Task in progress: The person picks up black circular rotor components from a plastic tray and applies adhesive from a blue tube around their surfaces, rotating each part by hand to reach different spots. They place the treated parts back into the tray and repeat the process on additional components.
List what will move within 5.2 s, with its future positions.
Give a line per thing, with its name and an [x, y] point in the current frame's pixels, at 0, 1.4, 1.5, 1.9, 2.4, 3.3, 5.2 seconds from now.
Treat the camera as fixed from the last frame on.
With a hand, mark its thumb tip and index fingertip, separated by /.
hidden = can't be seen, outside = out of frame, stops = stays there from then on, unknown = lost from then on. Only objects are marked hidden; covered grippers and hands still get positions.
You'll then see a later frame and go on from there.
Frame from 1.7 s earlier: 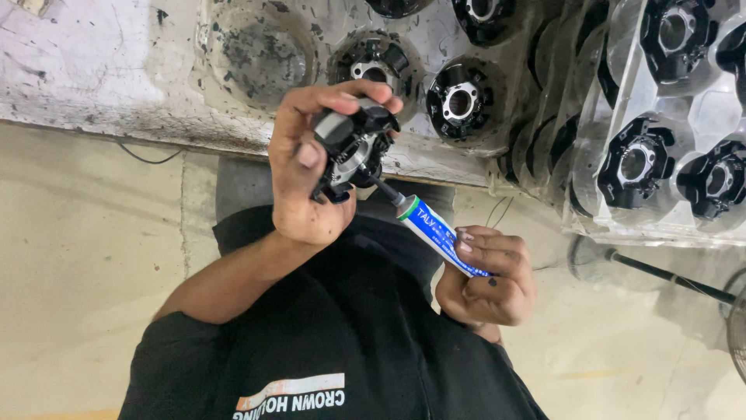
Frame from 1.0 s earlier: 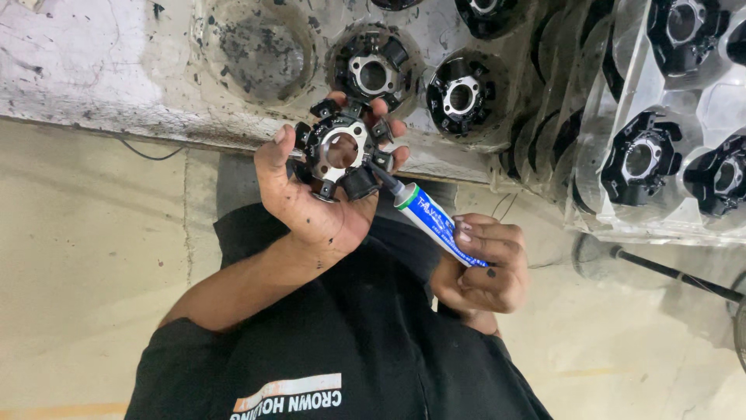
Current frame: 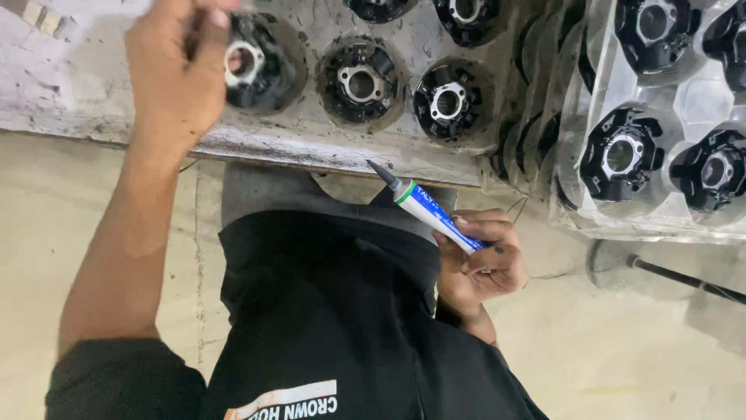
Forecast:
blue and white adhesive tube: [431, 212] [428, 214] [431, 223] [432, 244] [426, 238] [439, 232] [433, 224]
black circular rotor: hidden [312, 133] [308, 148] [345, 162] [353, 156] [336, 157] hidden
black circular rotor: [380, 6] [380, 6] [380, 6] [380, 6] [380, 6] [380, 6] outside
left hand: [211, 11]/[235, 8] [288, 161]/[314, 74] [302, 177]/[325, 110] [329, 172]/[360, 134] [338, 154]/[368, 130] [296, 152]/[330, 110] outside
right hand: [438, 228]/[474, 262] [433, 225]/[473, 256] [440, 232]/[476, 269] [449, 243]/[474, 292] [454, 243]/[469, 290] [452, 233]/[474, 280] [439, 236]/[475, 273]

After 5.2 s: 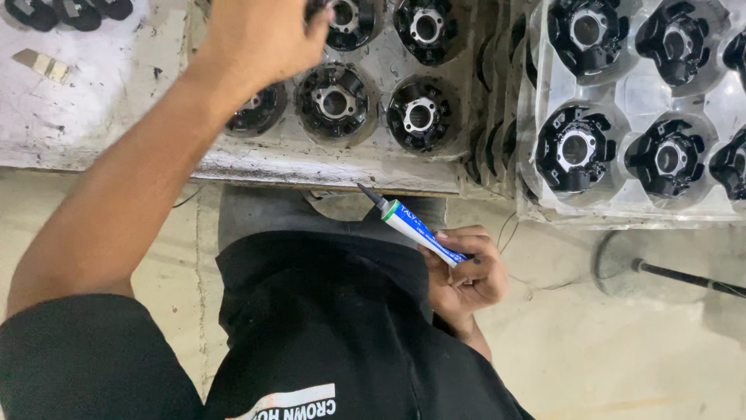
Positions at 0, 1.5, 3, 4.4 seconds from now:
blue and white adhesive tube: [414, 230] [397, 240] [411, 232] [421, 234]
black circular rotor: [345, 16] [279, 166] [301, 162] [361, 9]
left hand: [318, 21]/[305, 8] [275, 186]/[319, 145] [268, 149]/[313, 128] [352, 6]/[351, 3]
right hand: [420, 240]/[458, 274] [427, 240]/[443, 284] [425, 235]/[449, 277] [425, 239]/[463, 278]

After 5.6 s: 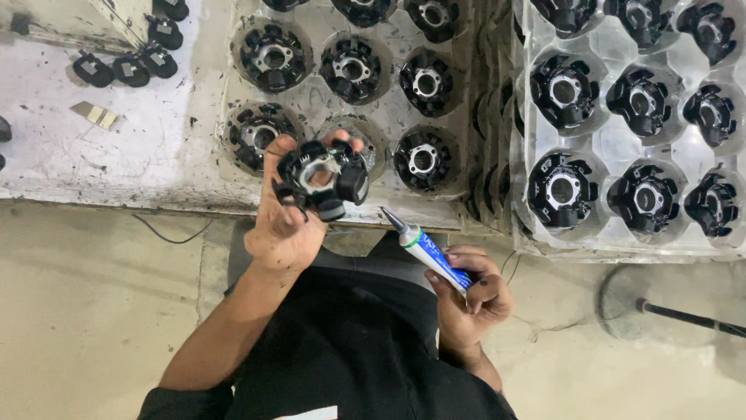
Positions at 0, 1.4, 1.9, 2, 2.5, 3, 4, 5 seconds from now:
blue and white adhesive tube: [430, 255] [417, 270] [419, 260] [418, 259] [418, 260] [452, 253] [474, 271] [447, 254]
black circular rotor: [322, 177] [353, 196] [340, 194] [343, 195] [343, 194] [334, 141] [351, 139] [351, 139]
black circular rotor: [423, 160] [423, 160] [423, 160] [423, 160] [423, 160] [423, 160] [423, 160] [350, 170]
left hand: [300, 216]/[304, 150] [334, 190]/[359, 169] [299, 176]/[337, 157] [302, 176]/[341, 161] [304, 172]/[345, 162] [311, 109]/[333, 104] [452, 203]/[426, 158] [316, 168]/[354, 122]
right hand: [429, 268]/[470, 298] [441, 270]/[461, 318] [437, 262]/[459, 304] [436, 262]/[456, 304] [435, 266]/[458, 305] [449, 257]/[484, 299] [472, 276]/[501, 314] [447, 273]/[485, 299]

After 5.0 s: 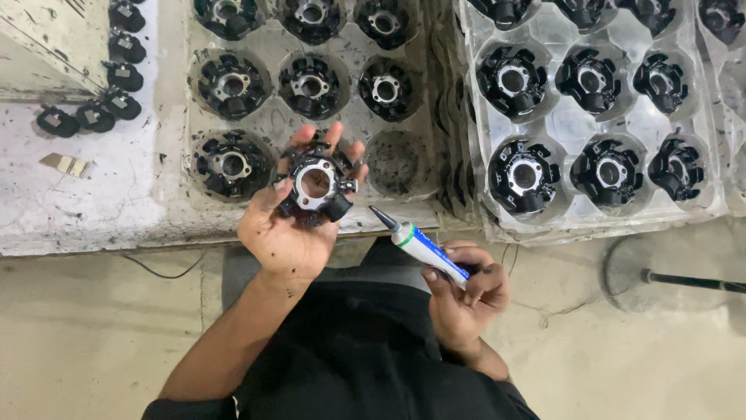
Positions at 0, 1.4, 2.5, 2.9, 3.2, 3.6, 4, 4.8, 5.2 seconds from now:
blue and white adhesive tube: [425, 252] [400, 262] [403, 256] [430, 255] [448, 256] [451, 258] [453, 260] [477, 264] [435, 270]
black circular rotor: [316, 183] [338, 199] [327, 199] [325, 185] [378, 164] [408, 170] [396, 163] stops
black circular rotor: [386, 90] [386, 90] [386, 90] [386, 90] [386, 90] [386, 90] [386, 90] [341, 155] [334, 187]
left hand: [277, 186]/[310, 137] [320, 192]/[339, 168] [291, 182]/[326, 166] [287, 166]/[321, 153] [366, 132]/[379, 126] [397, 156]/[407, 146] [415, 108]/[385, 89] [304, 183]/[332, 127] [292, 199]/[335, 157]
right hand: [428, 270]/[468, 291] [425, 263]/[448, 302] [422, 258]/[445, 297] [438, 259]/[466, 299] [452, 262]/[480, 303] [458, 264]/[484, 305] [460, 266]/[485, 306] [470, 273]/[513, 300] [436, 269]/[473, 306]

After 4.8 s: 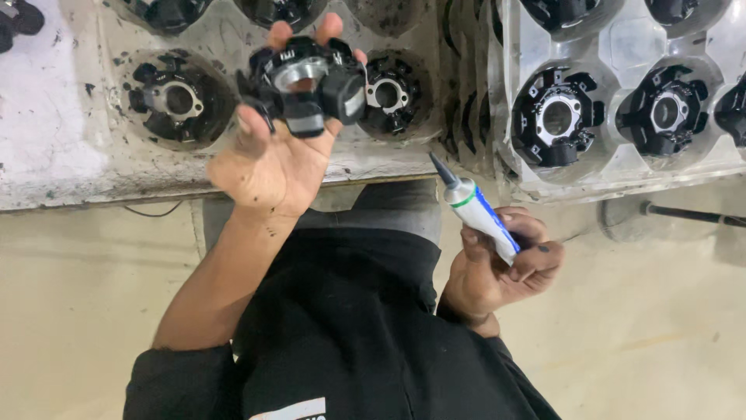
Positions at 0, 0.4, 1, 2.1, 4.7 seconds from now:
blue and white adhesive tube: [480, 217] [431, 225] [417, 242] [427, 231] [445, 212]
black circular rotor: [303, 84] [293, 134] [319, 162] [331, 141] [371, 10]
left hand: [252, 127]/[290, 37] [234, 152]/[293, 86] [308, 183]/[338, 124] [297, 139]/[341, 102] unknown
right hand: [471, 228]/[518, 258] [433, 224]/[473, 267] [439, 239]/[458, 282] [434, 222]/[464, 279] [446, 222]/[478, 259]

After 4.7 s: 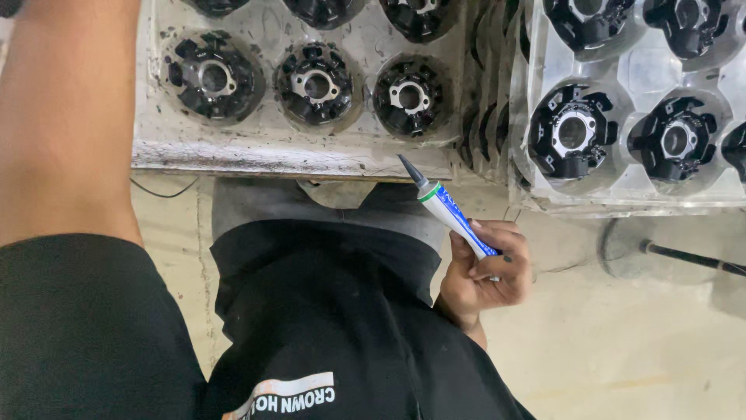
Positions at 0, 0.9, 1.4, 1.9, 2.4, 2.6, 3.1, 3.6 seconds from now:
blue and white adhesive tube: [452, 217] [449, 222] [434, 204] [400, 236] [400, 239] [400, 237] [400, 233] [408, 227]
black circular rotor: hidden hidden [248, 91] [283, 164] [308, 161] [311, 154] [297, 150] [320, 154]
right hand: [453, 227]/[480, 267] [453, 232]/[481, 269] [438, 224]/[477, 242] [409, 241]/[446, 273] [425, 239]/[443, 282] [424, 239]/[442, 284] [424, 234]/[442, 276] [424, 225]/[442, 276]

